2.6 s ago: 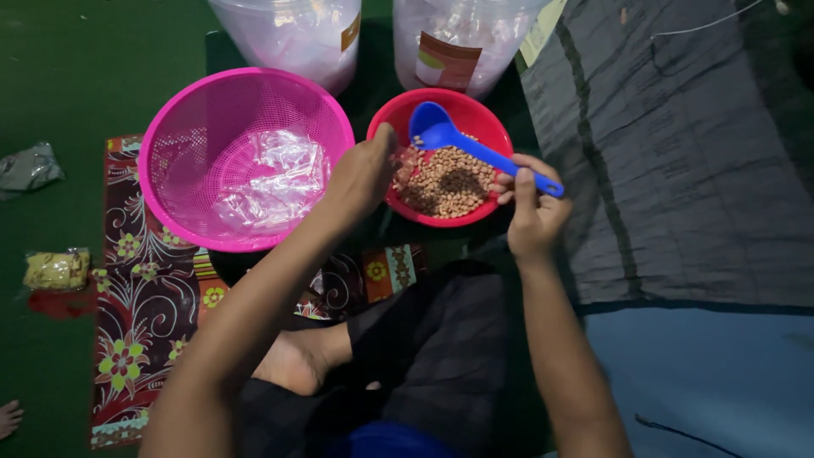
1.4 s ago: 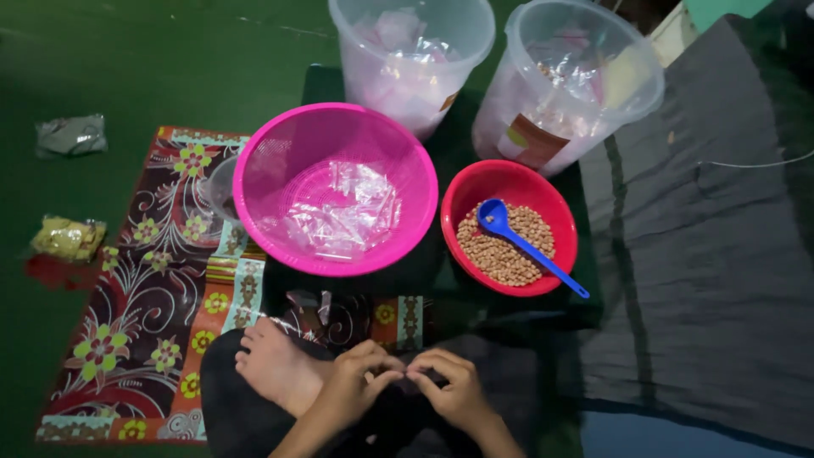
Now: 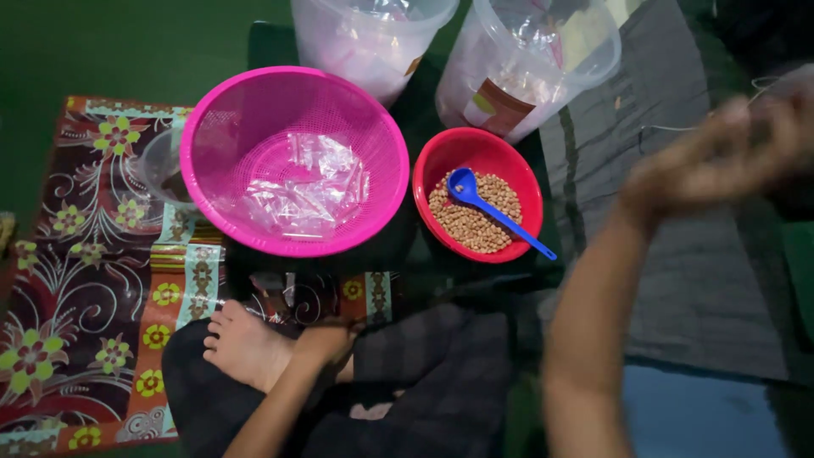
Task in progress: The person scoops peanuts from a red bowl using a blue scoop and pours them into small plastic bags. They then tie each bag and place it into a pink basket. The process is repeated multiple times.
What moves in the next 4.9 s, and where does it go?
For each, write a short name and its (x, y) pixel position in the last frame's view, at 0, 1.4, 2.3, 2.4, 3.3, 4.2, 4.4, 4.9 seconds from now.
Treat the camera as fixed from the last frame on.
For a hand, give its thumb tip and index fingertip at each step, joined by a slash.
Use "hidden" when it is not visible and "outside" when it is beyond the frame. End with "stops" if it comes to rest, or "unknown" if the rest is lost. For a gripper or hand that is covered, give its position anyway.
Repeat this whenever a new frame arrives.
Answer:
small clear plastic bag: hidden (371, 216) (377, 358) (373, 353) (373, 359) (373, 354) (369, 349) (377, 357)
left hand: (358, 328)/(349, 324) (366, 333)/(359, 328) (368, 363)/(368, 355) (367, 365)/(361, 361) (379, 368)/(372, 364) stops
right hand: (731, 109)/(747, 97) (361, 182)/(365, 178) (378, 357)/(377, 340) (376, 354)/(377, 329) (383, 363)/(383, 353) (386, 360)/(381, 350) (386, 361)/(381, 350) (387, 363)/(385, 358)

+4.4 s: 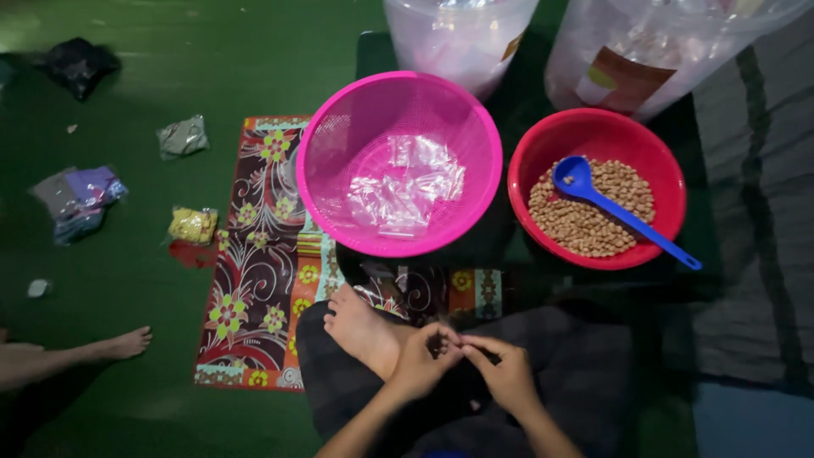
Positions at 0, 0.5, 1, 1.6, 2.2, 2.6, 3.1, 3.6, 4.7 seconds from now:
blue plastic scoop: (616, 210) (616, 210) (616, 210) (616, 210) (616, 210) (616, 210) (616, 210) (600, 179) (588, 217)
small clear plastic bag: (452, 335) (458, 342) (465, 340) (463, 338) (446, 331) (461, 345) (453, 346) (459, 350) (459, 353)
left hand: (461, 352)/(456, 344) (461, 355)/(455, 350) (460, 357)/(454, 351) (444, 370)/(460, 347) (433, 327)/(430, 323) (456, 353)/(454, 338) (451, 354)/(448, 342) stops
right hand: (466, 348)/(462, 337) (469, 350)/(468, 345) (468, 351)/(467, 346) (468, 347)/(471, 346) (457, 343)/(467, 323) (469, 340)/(468, 338) (696, 279)/(703, 264) (652, 191)/(647, 181) (640, 229)/(626, 225)

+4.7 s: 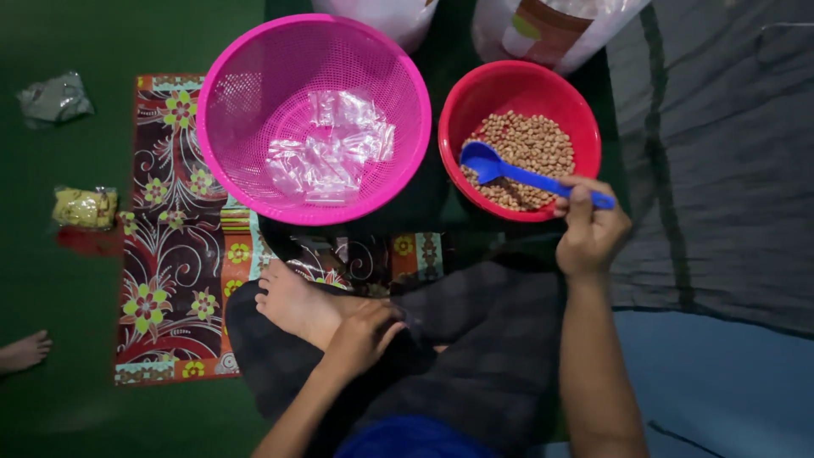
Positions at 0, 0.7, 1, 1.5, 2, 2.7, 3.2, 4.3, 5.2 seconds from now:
blue plastic scoop: (527, 177) (563, 157) (593, 147) (554, 133) (570, 142) (533, 165) stops
small clear plastic bag: (407, 323) (447, 246) (483, 145) (487, 137) (491, 143) (434, 322) (418, 326) (799, 152) hidden
left hand: (401, 328)/(396, 316) (423, 240)/(433, 228) (480, 147)/(482, 135) (486, 134)/(479, 84) (486, 136)/(487, 115) (420, 340)/(432, 317) (409, 331)/(410, 320) (383, 286)/(381, 276) (396, 292)/(384, 277)
right hand: (575, 187)/(562, 184) (634, 173)/(616, 165) (672, 167)/(649, 159) (601, 172)/(605, 156) (615, 173)/(609, 160) (445, 331)/(452, 295) (429, 327)/(428, 318) (774, 168)/outside (377, 166)/(374, 148)

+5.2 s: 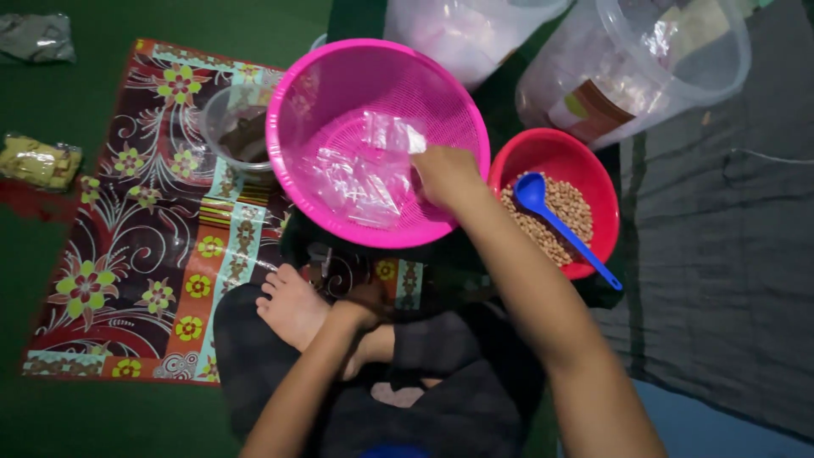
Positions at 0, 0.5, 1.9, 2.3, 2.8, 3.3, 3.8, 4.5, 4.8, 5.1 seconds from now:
blue plastic scoop: (561, 228) (561, 228) (561, 228) (561, 228) (561, 228) (561, 228) (573, 176) (572, 206) (609, 200) (602, 192)
small clear plastic bag: (417, 178) (421, 165) (427, 335) (425, 337) (426, 311) (425, 321) (480, 242) (516, 189) (517, 184) (520, 179)
left hand: (392, 311)/(379, 295) (390, 317)/(383, 307) (413, 336)/(413, 328) (421, 343)/(414, 335) (397, 353)/(414, 324) (405, 340)/(425, 324) (443, 243)/(466, 229) (497, 185)/(505, 176) (513, 182)/(523, 165) (513, 175)/(518, 144)
right hand: (419, 190)/(419, 172) (424, 167)/(423, 154) (446, 326)/(463, 327) (433, 336)/(433, 332) (431, 331)/(432, 326) (582, 263)/(612, 264) (597, 199)/(605, 188) (641, 228)/(628, 223) (688, 239)/(674, 229) (678, 235)/(681, 226)

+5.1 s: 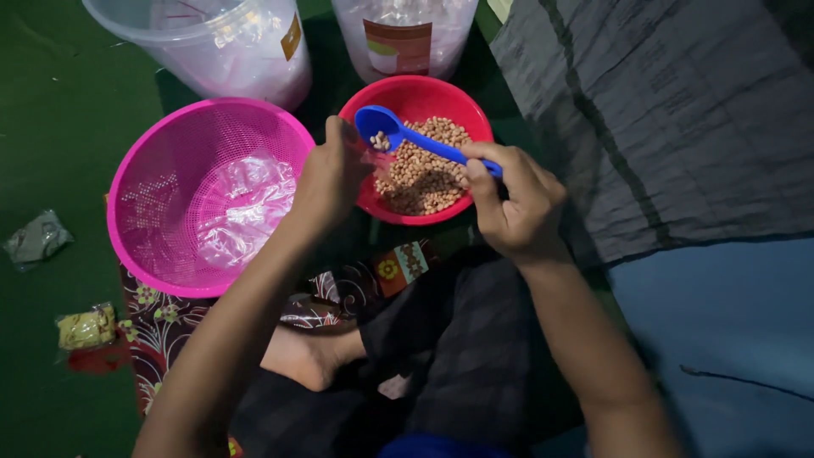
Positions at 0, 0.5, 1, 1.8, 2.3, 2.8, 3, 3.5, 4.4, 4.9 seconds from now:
blue plastic scoop: (424, 141) (423, 142) (443, 154) (421, 154) stops
small clear plastic bag: (378, 163) (378, 165) (374, 158) (384, 330) (392, 360) outside outside hidden hidden hidden
small clear plastic bag: hidden hidden hidden hidden hidden hidden hidden hidden (261, 235) (243, 221)
left hand: (371, 162)/(349, 135) (373, 166)/(351, 138) (367, 157)/(363, 142) (376, 331)/(375, 321) (389, 352)/(388, 345) (381, 297)/(368, 311) (378, 296)/(369, 307) (374, 315)/(361, 324) (262, 228)/(233, 224) (242, 207)/(231, 203)
right hand: (474, 157)/(473, 146) (471, 164)/(471, 154) (492, 163)/(488, 152) (395, 337)/(394, 329) (396, 373)/(400, 366) (806, 347)/outside outside (359, 320)/(377, 304) (370, 336)/(381, 325) (374, 329)/(384, 319)

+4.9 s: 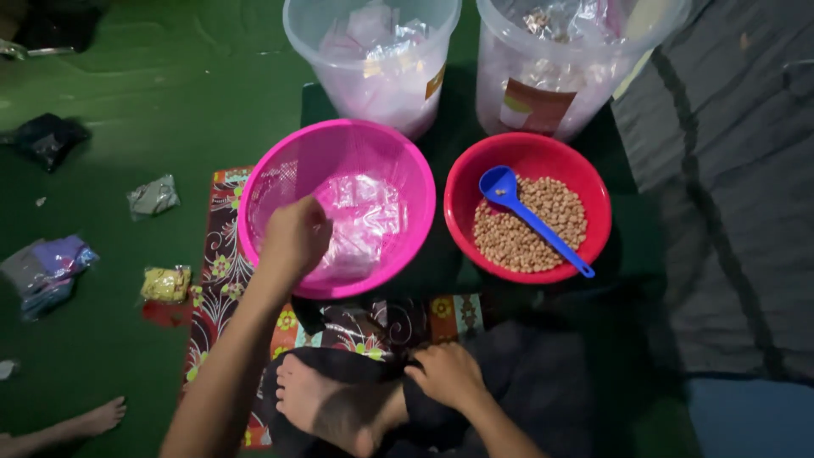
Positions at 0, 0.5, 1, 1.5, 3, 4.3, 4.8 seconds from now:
blue plastic scoop: (529, 218) (529, 218) (529, 218) (529, 218) (529, 218) (537, 210) (575, 181)
small clear plastic bag: (326, 235) (417, 341) (418, 346) (411, 341) (412, 333) (437, 289) (464, 198)
left hand: (328, 222)/(320, 217) (410, 341)/(409, 334) (409, 348)/(418, 334) (409, 337)/(410, 334) (419, 340)/(418, 335) (405, 304)/(421, 285) (457, 193)/(443, 167)
right hand: (409, 370)/(420, 362) (415, 357)/(410, 328) (422, 339)/(423, 335) (406, 327)/(414, 318) (568, 279)/(595, 263) (586, 215)/(570, 209) (635, 197)/(619, 185)

